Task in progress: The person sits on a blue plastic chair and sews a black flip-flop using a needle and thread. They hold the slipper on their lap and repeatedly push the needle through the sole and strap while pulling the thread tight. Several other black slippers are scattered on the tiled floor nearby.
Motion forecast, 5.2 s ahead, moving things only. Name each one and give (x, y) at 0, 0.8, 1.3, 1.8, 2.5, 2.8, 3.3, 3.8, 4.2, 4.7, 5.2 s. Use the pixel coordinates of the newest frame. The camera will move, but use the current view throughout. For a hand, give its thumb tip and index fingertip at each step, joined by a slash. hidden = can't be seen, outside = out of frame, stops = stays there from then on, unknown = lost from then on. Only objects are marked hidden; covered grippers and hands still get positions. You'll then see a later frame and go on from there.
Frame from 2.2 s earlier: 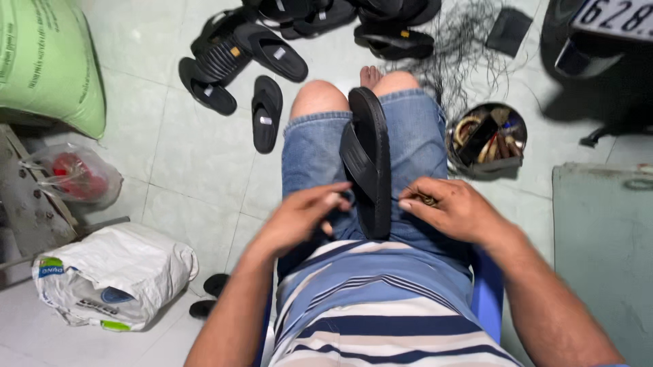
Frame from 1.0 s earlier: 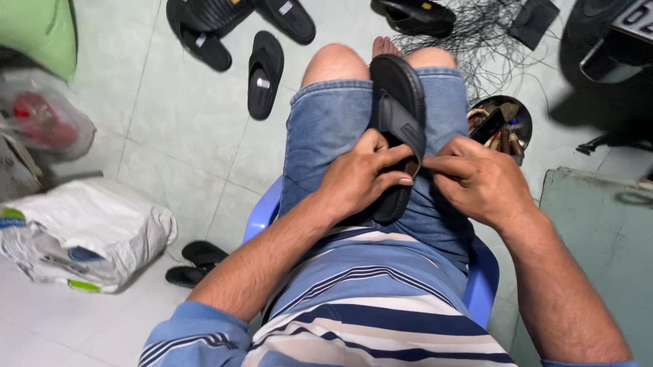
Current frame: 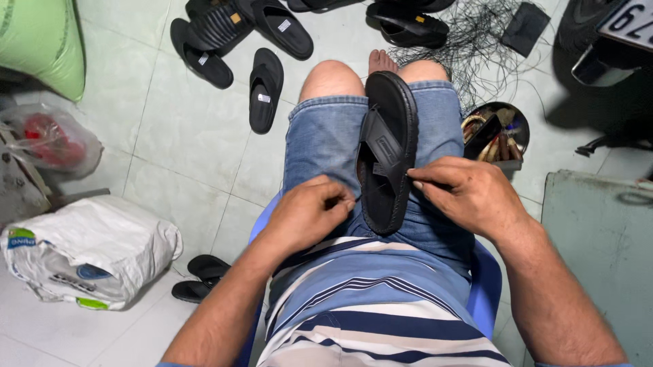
wooden-handled sewing awl: (418, 179) (421, 179) (476, 201) (430, 195) (433, 190) (435, 181) (443, 180) (441, 182) (426, 180) (407, 176) (411, 177)
left hand: (351, 206)/(353, 201) (378, 196)/(414, 164) (412, 195)/(415, 183) (396, 207)/(399, 199) (361, 206)/(369, 202) (290, 223)/(303, 237) (366, 198)/(362, 174) (368, 191)/(376, 176) (263, 174)/(250, 170) (388, 194)/(381, 184) (359, 198)/(363, 190)
right hand: (418, 184)/(410, 174) (434, 191)/(416, 180) (445, 209)/(430, 171) (415, 197)/(410, 191) (414, 185)/(411, 171) (410, 178)/(409, 171) (414, 179)/(412, 175) (411, 181)/(409, 174) (433, 190)/(419, 174) (424, 187)/(408, 175) (408, 184)/(404, 176)

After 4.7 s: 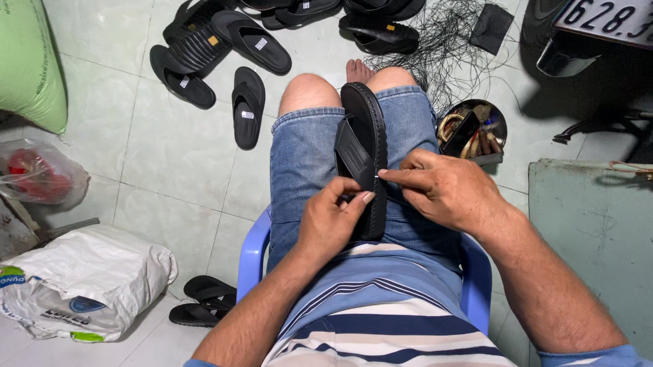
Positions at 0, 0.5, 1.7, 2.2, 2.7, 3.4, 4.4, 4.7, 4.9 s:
wooden-handled sewing awl: (386, 177) (389, 178) (428, 164) (402, 172) (639, 89) (417, 181) (395, 178) stops
left hand: (369, 196)/(362, 187) (341, 203)/(345, 195) (389, 201)/(381, 165) (377, 202)/(376, 193) (349, 203)/(349, 180) (339, 193)/(338, 175) (333, 198)/(336, 179) (359, 192)/(336, 160) (362, 191)/(338, 160)
right hand: (403, 186)/(386, 176) (387, 185)/(383, 178) (450, 177)/(416, 157) (395, 178)/(400, 175) (596, 123)/(593, 115) (389, 182)/(387, 175) (407, 188)/(391, 176) (404, 184)/(388, 173) (407, 182)/(389, 173)

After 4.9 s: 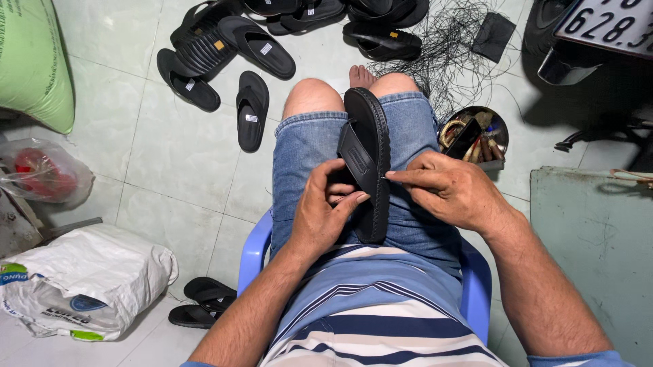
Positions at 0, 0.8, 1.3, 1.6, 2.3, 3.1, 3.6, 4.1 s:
black flip-flop: (365, 163) (373, 149) (373, 151) (366, 161) (369, 162) (369, 155) (368, 161) (370, 165)
wooden-handled sewing awl: (393, 178) (405, 174) (408, 176) (396, 177) (397, 180) (436, 170) (410, 178) hidden
left hand: (364, 194)/(340, 164) (393, 185)/(383, 145) (391, 191)/(380, 150) (330, 226)/(336, 220) (350, 189)/(344, 175) (389, 198)/(391, 170) (380, 207)/(381, 199) (369, 210)/(374, 202)
right hand: (408, 187)/(390, 177) (411, 179)/(399, 171) (406, 178)/(398, 170) (396, 185)/(388, 174) (396, 183)/(390, 175) (457, 183)/(422, 165) (400, 183)/(401, 179) unknown

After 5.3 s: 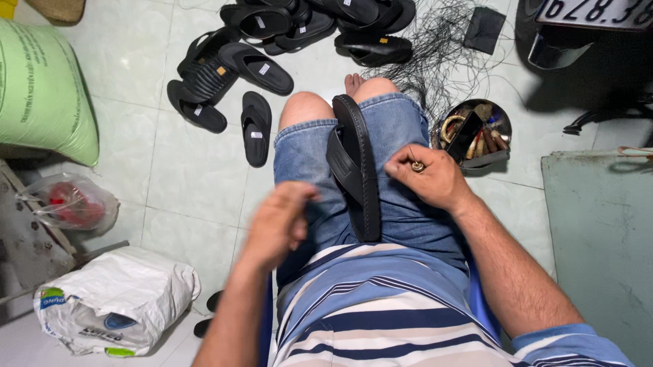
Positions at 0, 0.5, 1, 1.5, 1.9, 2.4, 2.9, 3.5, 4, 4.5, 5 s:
black flip-flop: (354, 167) (357, 169) (355, 170) (364, 179) (370, 174) (368, 177) (368, 173) (355, 180) (358, 185) stops
wooden-handled sewing awl: (416, 165) (419, 174) (405, 209) (416, 227) (418, 223) (419, 223) (405, 223) (393, 234) (422, 208) (427, 170) (401, 187)
black sewing thread: hidden hidden hidden hidden hidden hidden hidden hidden (390, 210) (339, 202) (347, 195)
left hand: (288, 194)/(310, 191) (353, 200)/(350, 187) (327, 213)/(332, 202) (371, 234)/(338, 193) (375, 234)/(340, 190) (373, 227)/(343, 190) (219, 224)/(233, 226) (362, 207)/(356, 205) (350, 218)/(352, 211) (325, 196)/(330, 199) (329, 195)/(333, 191)
right hand: (389, 169)/(389, 165) (387, 178)/(386, 174) (377, 232)/(388, 190) (391, 237)/(397, 234) (396, 232)/(406, 229) (400, 233)/(390, 218) (385, 232)/(398, 201) (375, 250)/(385, 219) (398, 220)/(393, 201) (415, 183)/(412, 179) (389, 203)/(384, 178)

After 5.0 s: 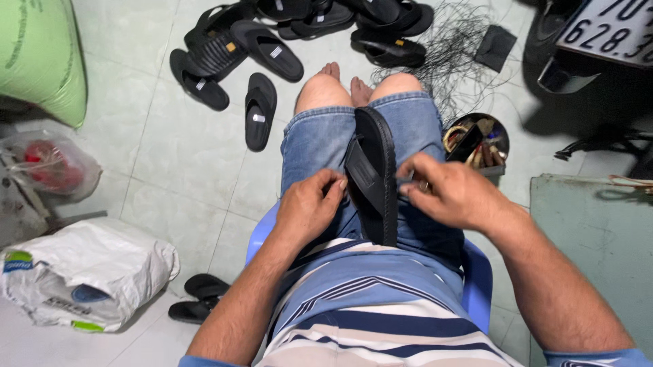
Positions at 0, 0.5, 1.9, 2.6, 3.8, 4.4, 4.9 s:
black flip-flop: (372, 175) (372, 175) (372, 175) (377, 176) (379, 171) (378, 169) (381, 160)
wooden-handled sewing awl: (414, 183) (397, 177) (449, 159) (408, 187) (409, 186) (403, 189) (407, 193)
black sewing thread: (359, 186) (354, 186) (368, 181) hidden hidden hidden (403, 195)
left hand: (341, 183)/(344, 181) (322, 170)/(322, 155) (321, 187)/(315, 158) (385, 205)/(384, 187) (395, 198)/(391, 193) (387, 198)/(385, 194) (390, 194)/(395, 193)
right hand: (401, 197)/(398, 173) (385, 191)/(381, 187) (449, 168)/(436, 145) (415, 197)/(403, 181) (420, 192)/(403, 184) (410, 198)/(399, 187) (408, 199)/(397, 192)

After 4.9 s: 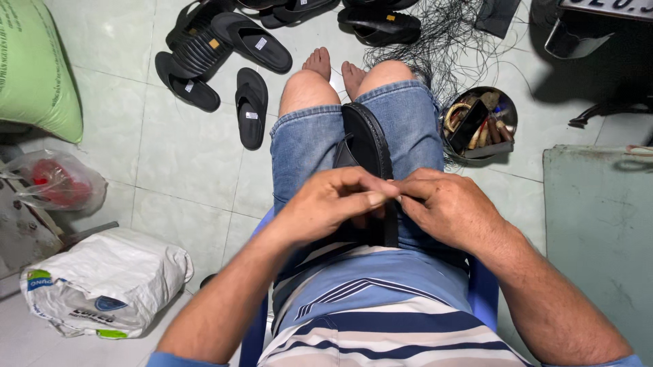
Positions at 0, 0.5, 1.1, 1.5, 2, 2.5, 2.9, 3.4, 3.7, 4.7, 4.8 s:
black flip-flop: (366, 163) (369, 173) (367, 174) (368, 174) (362, 166) (364, 176) (364, 177) (365, 176) (365, 179) (362, 171) (362, 169)
wooden-handled sewing awl: (399, 193) (393, 190) (437, 196) (422, 192) (395, 197) (469, 151) (417, 208) (428, 190) (426, 196) (392, 184) (392, 182)
black sewing thread: (393, 198) (378, 187) (393, 194) (393, 195) (373, 198) (362, 196) (376, 207) (391, 191) (391, 195) hidden hidden
left hand: (376, 202)/(382, 199) (368, 193)/(370, 181) (364, 191)/(362, 175) (360, 197)/(363, 176) (367, 209)/(363, 182) (344, 210)/(343, 214) (353, 224)/(360, 225) (375, 204)/(365, 171) (360, 194)/(369, 174) (376, 210)/(374, 182) (375, 207)/(376, 188)
right hand: (400, 200)/(389, 192) (397, 201)/(386, 187) (418, 204)/(415, 183) (401, 195)/(400, 196) (380, 196)/(374, 189) (512, 156)/(493, 132) (394, 211)/(392, 207) (398, 192)/(392, 185) (398, 195)/(392, 191) (410, 191)/(392, 183) (411, 190)/(392, 182)

